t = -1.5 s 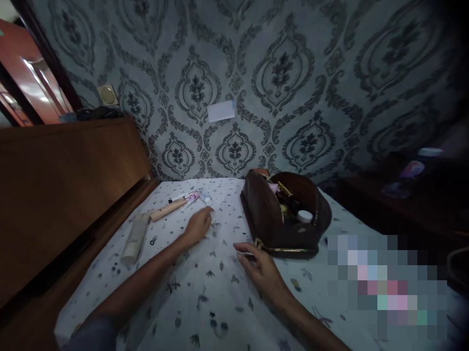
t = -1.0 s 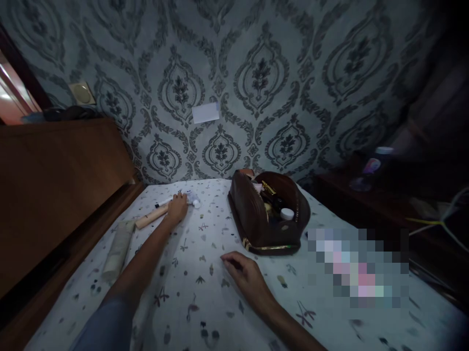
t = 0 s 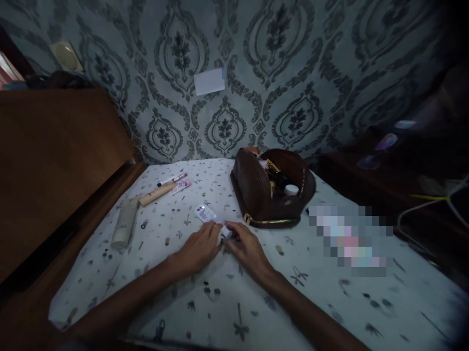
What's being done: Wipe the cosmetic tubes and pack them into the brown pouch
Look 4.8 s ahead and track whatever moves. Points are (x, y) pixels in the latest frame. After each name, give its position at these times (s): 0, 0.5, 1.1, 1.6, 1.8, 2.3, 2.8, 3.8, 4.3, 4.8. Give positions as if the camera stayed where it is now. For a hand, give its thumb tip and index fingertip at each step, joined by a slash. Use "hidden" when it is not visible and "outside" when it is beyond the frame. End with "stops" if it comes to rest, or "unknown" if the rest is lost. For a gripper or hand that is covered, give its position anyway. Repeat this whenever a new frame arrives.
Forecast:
white squeeze tube: (212, 218) (212, 220) (218, 226) (212, 222) (212, 222) (216, 227) (211, 224) (210, 227) (216, 233) (209, 230)
left hand: (219, 245)/(227, 229) (207, 236)/(220, 229) (214, 218)/(224, 221) (195, 206)/(204, 203) (195, 208)/(205, 204) (209, 220)/(216, 219) (197, 216)/(203, 214) (219, 232)/(228, 225) (209, 224)/(216, 220) (194, 219)/(200, 217)
right hand: (226, 239)/(223, 224) (227, 236)/(224, 229) (228, 237)/(226, 234) (228, 236)/(226, 235) (228, 236)/(222, 229) (227, 237)/(221, 229) stops

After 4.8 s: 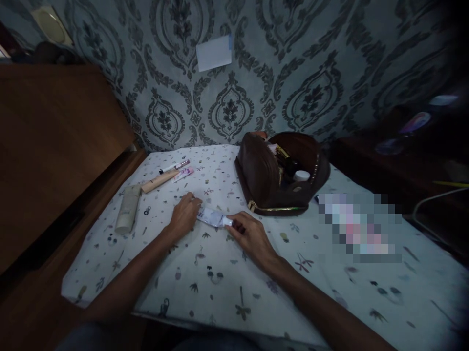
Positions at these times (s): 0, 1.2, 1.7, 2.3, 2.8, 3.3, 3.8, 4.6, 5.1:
white squeeze tube: (212, 217) (215, 219) (212, 217) (215, 219) (216, 216) (223, 221) (212, 213) (219, 197) (222, 191)
white wiping tissue: hidden hidden hidden (205, 219) (198, 213) (209, 230) (187, 210) (216, 211) (206, 204)
left hand: (197, 206)/(203, 204) (201, 212)/(207, 211) (197, 207)/(201, 204) (201, 217)/(207, 215) (201, 214)/(206, 207) (210, 222)/(217, 214) (188, 200)/(189, 196) (220, 205)/(218, 202) (212, 202)/(207, 196)
right hand: (228, 225)/(224, 220) (229, 227)/(223, 220) (229, 227)/(225, 222) (229, 228)/(226, 226) (228, 223)/(228, 222) (227, 224)/(229, 224) (232, 218)/(234, 223) (234, 219)/(236, 218) (238, 215)/(238, 216)

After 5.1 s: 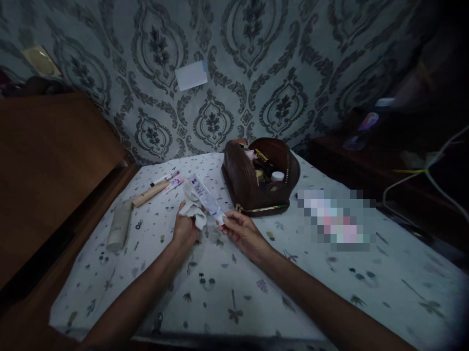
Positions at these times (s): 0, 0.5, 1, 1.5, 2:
white squeeze tube: (206, 198) (207, 205) (209, 199) (226, 204) (234, 206)
white wiping tissue: (193, 212) (219, 235) (212, 234) (212, 239) (213, 229)
left hand: (199, 209)/(195, 204) (224, 232)/(223, 222) (215, 211)/(216, 213) (219, 224)/(216, 227) (221, 228)/(219, 218)
right hand: (222, 218)/(223, 220) (220, 219)/(225, 219) (222, 228)/(219, 225) (228, 214)/(229, 216) (231, 214)/(228, 214)

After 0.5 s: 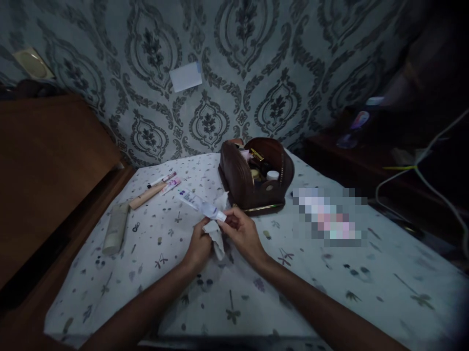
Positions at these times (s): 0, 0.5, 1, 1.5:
white squeeze tube: (203, 206) (205, 200) (222, 205) (230, 206)
left hand: (220, 232)/(220, 222) (212, 211)/(213, 214) (216, 224)/(213, 228) (218, 228)/(216, 219)
right hand: (216, 220)/(221, 219) (218, 228)/(215, 225) (224, 214)/(225, 216) (227, 214)/(224, 214)

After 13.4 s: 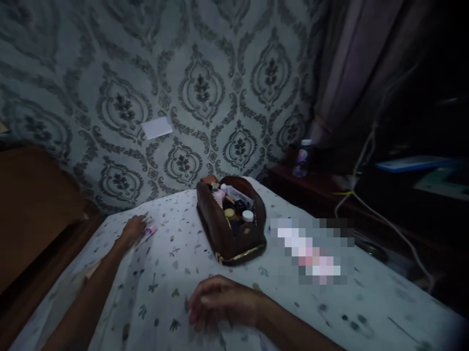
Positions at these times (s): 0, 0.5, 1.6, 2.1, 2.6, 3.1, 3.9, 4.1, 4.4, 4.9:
white wiping tissue: hidden (158, 216) (190, 309) (210, 294) (212, 285) hidden hidden hidden hidden (215, 335)
dark pink lip gloss tube: hidden hidden (200, 276) (209, 256) (216, 242) (231, 192) (229, 194) (229, 196) (229, 197) (228, 200)
left hand: (144, 220)/(147, 218) (164, 219)/(163, 210) (190, 253)/(200, 263) (219, 286)/(218, 278) (220, 294)/(220, 315) (221, 296)/(220, 315) (222, 298)/(222, 311) (222, 298)/(220, 315) (222, 296)/(221, 314) (215, 300)/(224, 289)
right hand: (201, 301)/(189, 310) (204, 286)/(193, 280) (198, 304)/(202, 301) (209, 272)/(214, 274) (218, 256)/(218, 254) (238, 194)/(240, 194) (227, 195)/(231, 192) (229, 195)/(231, 190) (220, 190)/(224, 192) (200, 271)/(205, 289)

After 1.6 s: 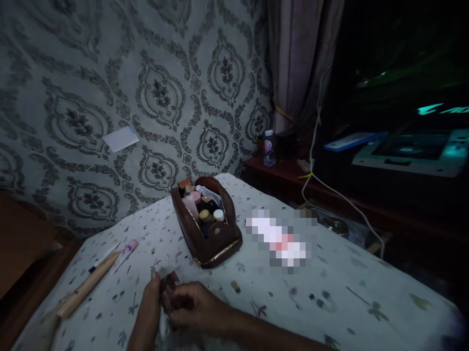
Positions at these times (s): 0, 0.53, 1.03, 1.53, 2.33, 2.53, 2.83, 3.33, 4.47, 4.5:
white wiping tissue: (163, 327) (185, 304) (189, 293) hidden hidden hidden hidden (192, 347) hidden hidden
dark pink lip gloss tube: (168, 290) (179, 266) (180, 251) (199, 194) (201, 196) (201, 197) (198, 199) (192, 204) hidden hidden
left hand: (159, 267)/(177, 273) (192, 294)/(195, 285) (195, 301)/(200, 323) (197, 303)/(201, 322) (198, 305)/(202, 317) (196, 305)/(200, 322) (197, 304)/(199, 321) (192, 309)/(200, 294) (134, 249)/(130, 255) (134, 250)/(130, 256)
right hand: (167, 320)/(174, 315) (180, 282)/(186, 282) (184, 265)/(186, 261) (205, 195)/(209, 194) (199, 197)/(204, 193) (200, 196)/(203, 191) (187, 194)/(193, 196) (169, 284)/(177, 301) (175, 295)/(182, 306) (175, 295)/(182, 305)

